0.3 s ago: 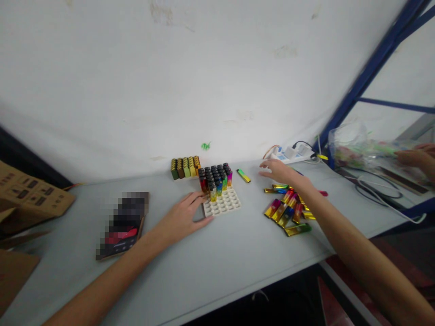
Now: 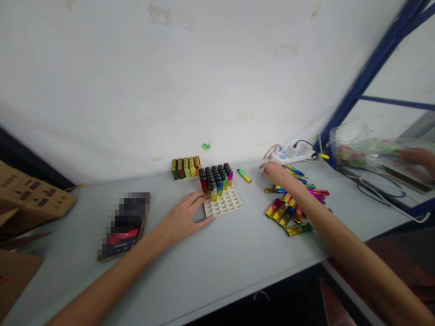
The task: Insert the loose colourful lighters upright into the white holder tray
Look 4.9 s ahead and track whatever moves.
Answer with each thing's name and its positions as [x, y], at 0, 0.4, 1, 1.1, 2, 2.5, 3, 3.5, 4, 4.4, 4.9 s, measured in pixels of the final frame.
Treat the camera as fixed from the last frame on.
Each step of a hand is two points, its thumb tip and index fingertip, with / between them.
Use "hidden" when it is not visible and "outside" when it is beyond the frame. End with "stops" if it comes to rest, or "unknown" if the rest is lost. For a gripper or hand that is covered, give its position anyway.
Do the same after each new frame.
green and gold lighter: [245, 176] [244, 170] [247, 186] [247, 186] [228, 187] [228, 186] [226, 190] stops
red and gold lighter: [277, 171] [277, 171] [277, 171] [277, 171] [277, 171] [277, 171] [272, 167] [269, 164] [245, 168] [244, 183] [238, 179]
right hand: [263, 171]/[260, 168] [239, 174]/[241, 175] [238, 184]/[249, 193] [238, 185]/[249, 194] [229, 184]/[228, 185] [228, 182]/[231, 187] [249, 171]/[255, 176] [267, 167]/[268, 168] [238, 165]/[241, 175] [234, 183]/[243, 191] [234, 181]/[235, 186]

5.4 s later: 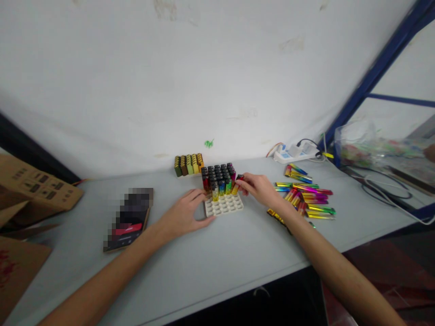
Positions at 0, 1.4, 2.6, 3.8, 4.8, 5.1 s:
red and gold lighter: [237, 185] [206, 178] [207, 186] stops
right hand: [236, 182]/[241, 189] [207, 179]/[206, 170] [204, 184]/[205, 185] [272, 211]/[265, 204] [267, 197]/[267, 198] [269, 178]/[267, 180]

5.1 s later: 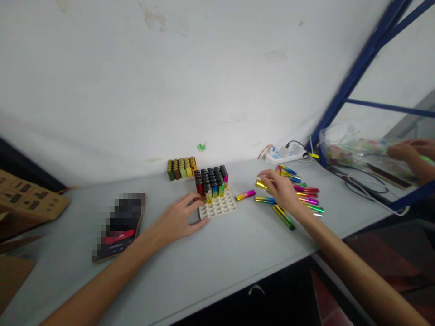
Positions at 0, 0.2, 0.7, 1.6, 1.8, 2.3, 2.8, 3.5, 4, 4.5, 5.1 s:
silver and gold lighter: [262, 185] [252, 181] [246, 183] [235, 187] [234, 186] [214, 194] [210, 199] stops
blue and gold lighter: [265, 200] [265, 200] [265, 200] [265, 200] [265, 200] [265, 200] [265, 200] [266, 191] [245, 194] [239, 195] [229, 185]
right hand: [260, 179]/[259, 181] [250, 178]/[252, 182] [240, 184]/[241, 186] [227, 187]/[237, 200] [226, 185]/[232, 195] [213, 196]/[221, 200] [212, 203]/[223, 205] [256, 190]/[255, 189] [242, 186]/[242, 197] [238, 186]/[243, 202] [228, 185]/[232, 189]

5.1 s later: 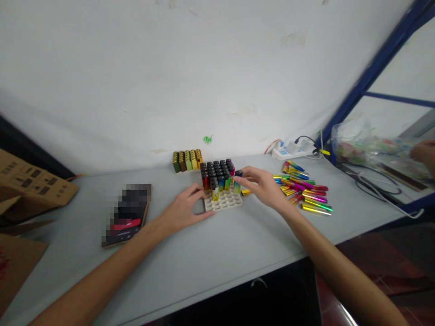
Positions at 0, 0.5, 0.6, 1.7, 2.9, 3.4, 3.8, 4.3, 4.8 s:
blue and gold lighter: [237, 177] [224, 187] [223, 187] [221, 189] [221, 189] hidden hidden hidden hidden
blue and gold lighter: [277, 181] [277, 181] [277, 181] [250, 177] [236, 182] [226, 190] stops
green and gold lighter: [281, 177] [281, 177] [281, 177] [281, 177] [281, 177] [281, 177] [281, 177] [278, 173] [255, 175]
right hand: [235, 178]/[238, 183] [221, 188]/[230, 193] [220, 188]/[229, 193] [247, 175]/[248, 178] [230, 183]/[231, 188] [224, 188]/[231, 192] [230, 195]/[237, 197] [275, 173]/[275, 171] [250, 174]/[251, 176]

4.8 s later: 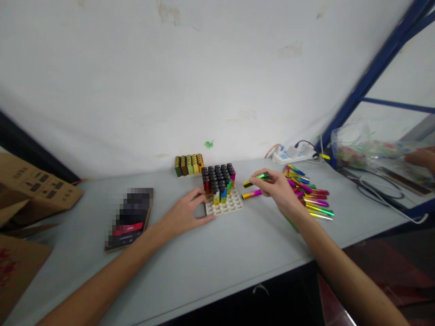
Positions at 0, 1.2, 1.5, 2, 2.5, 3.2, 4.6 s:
green and gold lighter: [256, 179] [242, 184] [235, 188] [230, 192] stops
magenta and gold lighter: hidden [283, 179] [283, 179] [283, 179] [281, 179] [238, 193] [243, 183]
right hand: [251, 178]/[252, 180] [239, 184]/[239, 191] [236, 183]/[242, 192] [231, 193]/[236, 196] [281, 180]/[284, 179] [233, 183]/[241, 193] [241, 177]/[242, 181]

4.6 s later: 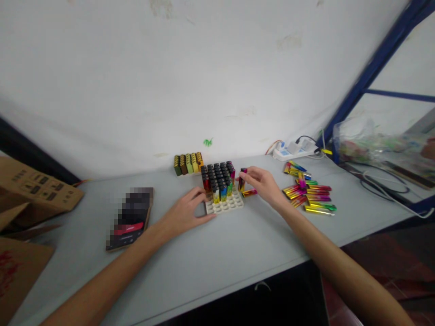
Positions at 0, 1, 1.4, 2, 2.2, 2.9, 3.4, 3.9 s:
magenta and gold lighter: [249, 193] [252, 191] [255, 180] [254, 180] [254, 182] [253, 185] [240, 179] [234, 185]
right hand: [240, 174]/[242, 179] [251, 191]/[249, 187] [255, 182]/[256, 181] [250, 177]/[245, 177] [246, 176]/[250, 190] [242, 183]/[250, 191] [241, 175]/[243, 182] [236, 189]/[242, 194]

